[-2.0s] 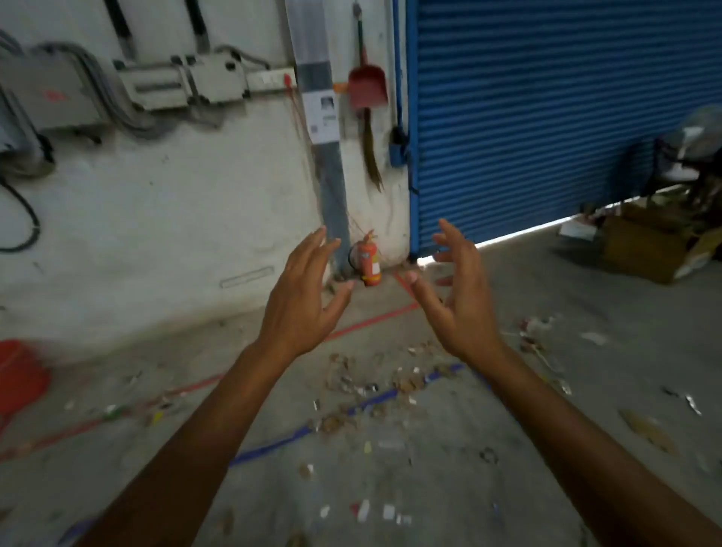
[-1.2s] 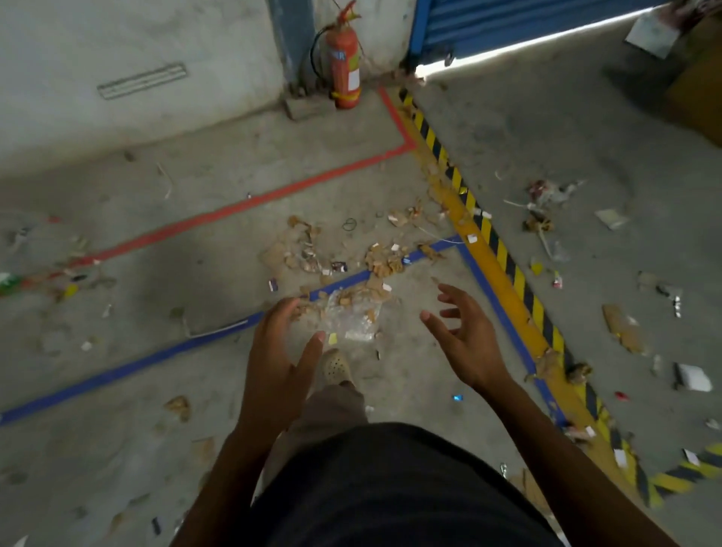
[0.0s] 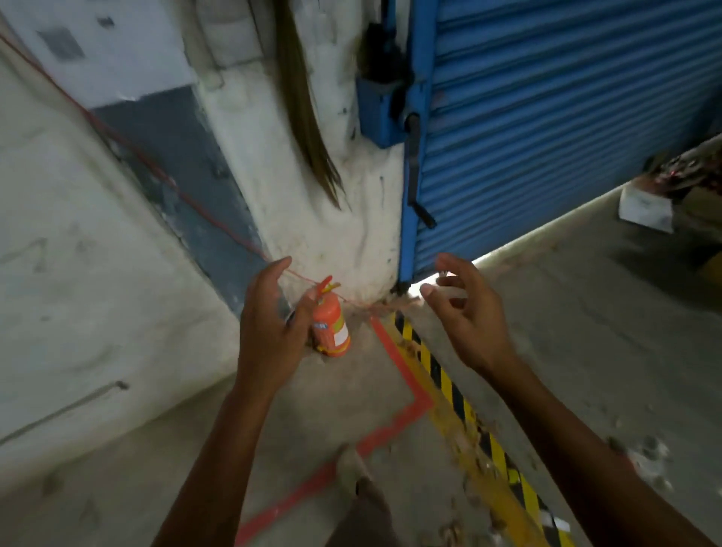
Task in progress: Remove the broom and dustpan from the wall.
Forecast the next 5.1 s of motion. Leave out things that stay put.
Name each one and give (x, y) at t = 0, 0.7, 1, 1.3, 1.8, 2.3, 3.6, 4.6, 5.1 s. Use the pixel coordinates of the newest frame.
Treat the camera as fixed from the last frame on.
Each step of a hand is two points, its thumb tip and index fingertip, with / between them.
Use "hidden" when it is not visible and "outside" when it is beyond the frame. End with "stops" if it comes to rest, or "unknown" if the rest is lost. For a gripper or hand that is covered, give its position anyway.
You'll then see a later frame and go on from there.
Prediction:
red plastic dustpan: hidden hidden hidden hidden outside outside outside (336, 245) (467, 504)
grass broom with green handle: (298, 85) (298, 85) (298, 85) (298, 85) (298, 85) outside outside (391, 172) (497, 315)
left hand: (309, 289)/(291, 260) outside outside outside outside unknown
right hand: (428, 284)/(435, 256) outside outside outside outside outside outside (394, 100)/(378, 110) unknown

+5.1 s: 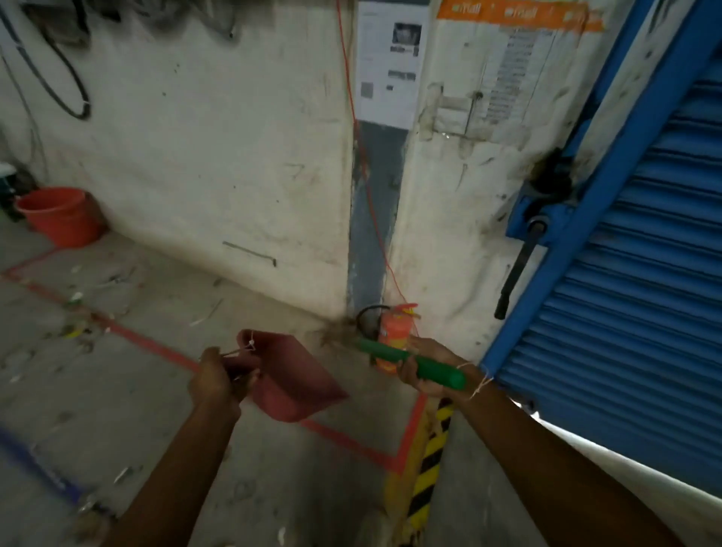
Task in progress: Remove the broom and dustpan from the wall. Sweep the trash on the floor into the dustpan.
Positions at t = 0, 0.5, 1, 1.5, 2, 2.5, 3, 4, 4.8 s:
red plastic dustpan: (288, 376) outside outside outside outside outside outside outside outside
grass broom with green handle: (386, 298) (323, 462) outside outside outside hidden hidden outside outside
left hand: (218, 354)/(242, 359) outside outside outside unknown

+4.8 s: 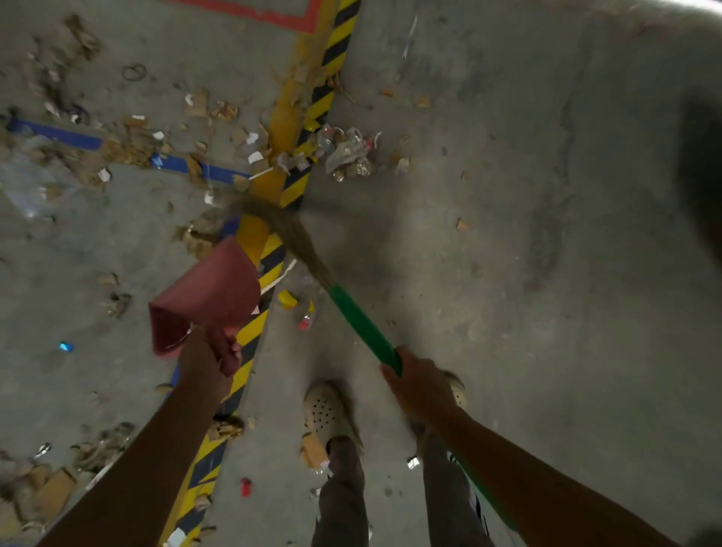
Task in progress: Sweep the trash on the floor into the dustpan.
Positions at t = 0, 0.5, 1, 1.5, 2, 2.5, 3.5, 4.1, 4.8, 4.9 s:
red plastic dustpan: (206, 298) (266, 238) (283, 256) (324, 214) (385, 188) (354, 167) (271, 129) (311, 61) outside outside
grass broom with green handle: (344, 302) (485, 264) (409, 270) (520, 190) (510, 195) (477, 123) (345, 84) outside outside outside
crumpled clear and red wrapper: (345, 152) (345, 152) (364, 139) (246, 134) stops
left hand: (208, 325)/(220, 331) (272, 274)/(272, 271) (291, 286)/(293, 282) (333, 250)/(339, 251) (388, 215)/(396, 216) (367, 195)/(378, 196) (282, 141)/(292, 141) (325, 75)/(334, 84) outside outside
right hand: (383, 362)/(393, 361) (473, 315)/(474, 324) (434, 312)/(438, 313) (535, 254)/(543, 257) (524, 232)/(528, 234) (526, 166)/(527, 163) (392, 99)/(394, 96) (458, 15)/(466, 23) outside outside

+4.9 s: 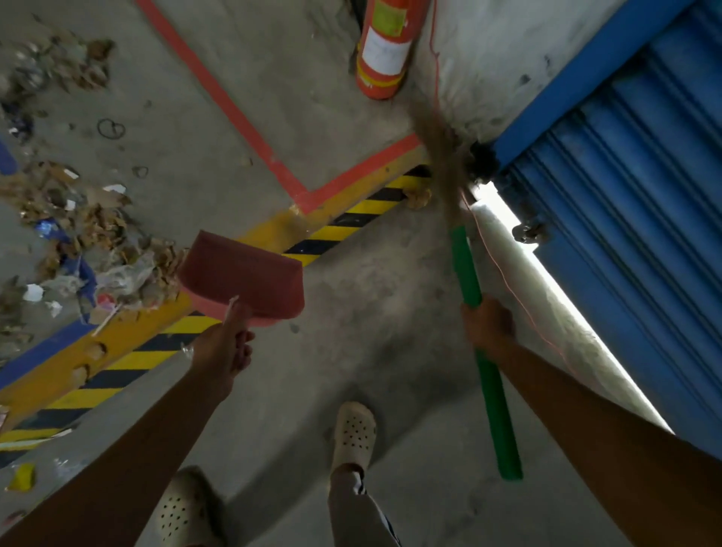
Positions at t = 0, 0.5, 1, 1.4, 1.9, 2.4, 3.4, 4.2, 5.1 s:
red plastic dustpan: (241, 280) (212, 305) (104, 390) (1, 458) outside outside outside outside outside
grass broom with green handle: (461, 245) (342, 284) (334, 304) (178, 367) outside (163, 417) (98, 424) outside outside
crumpled clear and red wrapper: (123, 279) (123, 279) (123, 279) (123, 279) outside outside stops
left hand: (246, 304)/(246, 321) (216, 340)/(223, 346) (123, 429)/(133, 434) (32, 491)/(33, 501) outside outside outside outside outside
right hand: (465, 303)/(473, 308) (382, 327)/(391, 321) (350, 359)/(361, 359) (194, 419)/(212, 408) (56, 440)/(81, 406) (168, 483)/(192, 476) (96, 492)/(133, 481) outside/(30, 483) outside/(17, 302)

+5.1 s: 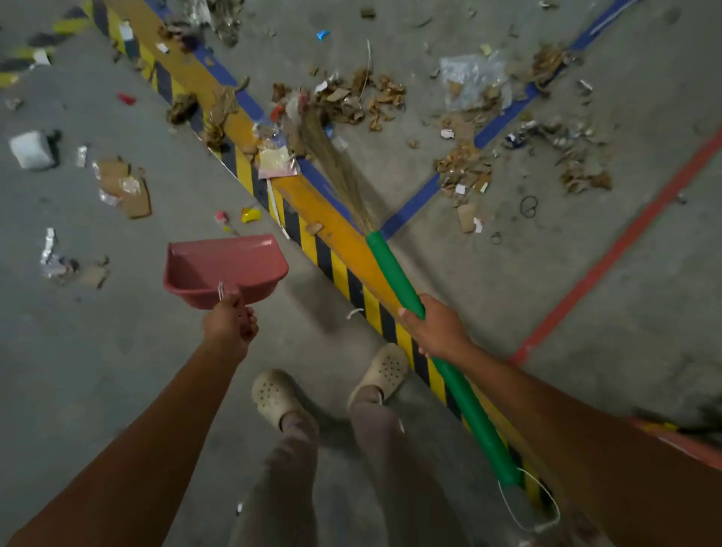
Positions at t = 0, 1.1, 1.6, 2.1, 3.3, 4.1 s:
red plastic dustpan: (224, 271) (321, 478) (359, 429) (394, 420) (441, 316) (292, 336)
grass broom with green handle: (384, 253) (444, 408) (513, 294) (517, 383) (603, 263) (372, 272)
left hand: (239, 300)/(245, 305) (345, 485)/(354, 497) (378, 446)/(388, 452) (408, 440)/(421, 445) (447, 342)/(459, 349) (311, 353)/(318, 361)
right hand: (398, 308)/(411, 315) (499, 432)/(504, 424) (545, 332)/(551, 342) (569, 408)/(569, 397) (613, 300)/(614, 314) (422, 309)/(428, 307)

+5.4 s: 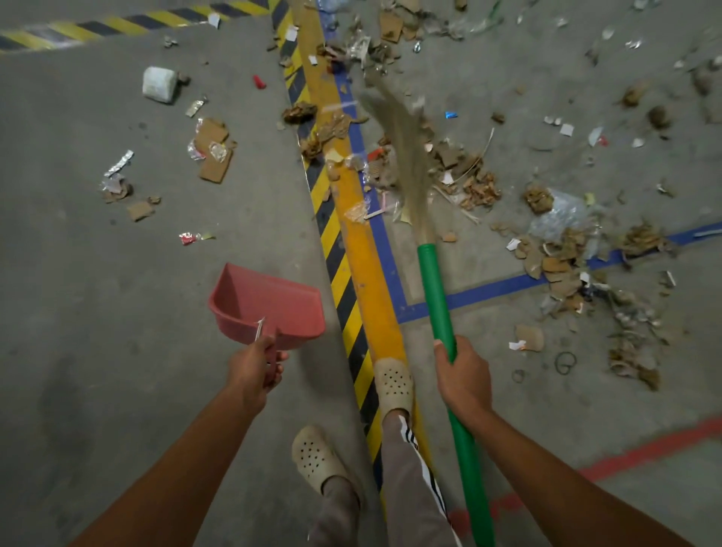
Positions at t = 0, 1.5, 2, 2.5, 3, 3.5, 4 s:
red plastic dustpan: (266, 307) (282, 251) (142, 321) (83, 371) (93, 319) (112, 266) (173, 182)
grass broom with green handle: (430, 264) (443, 199) (243, 246) (225, 277) (271, 199) (221, 261) (356, 137)
flat brown cardboard piece: (213, 149) (213, 149) (213, 149) (213, 149) (213, 149) (213, 149) (292, 67)
left hand: (273, 339)/(282, 344) (293, 283)/(301, 289) (166, 347)/(174, 355) (105, 396)/(113, 398) (110, 350)/(120, 352) (124, 294)/(132, 298) (180, 212)/(186, 216)
right hand: (439, 340)/(442, 351) (448, 267)/(454, 281) (275, 300)/(294, 305) (244, 307)/(258, 319) (281, 254)/(285, 278) (243, 292)/(268, 295) (348, 177)/(352, 202)

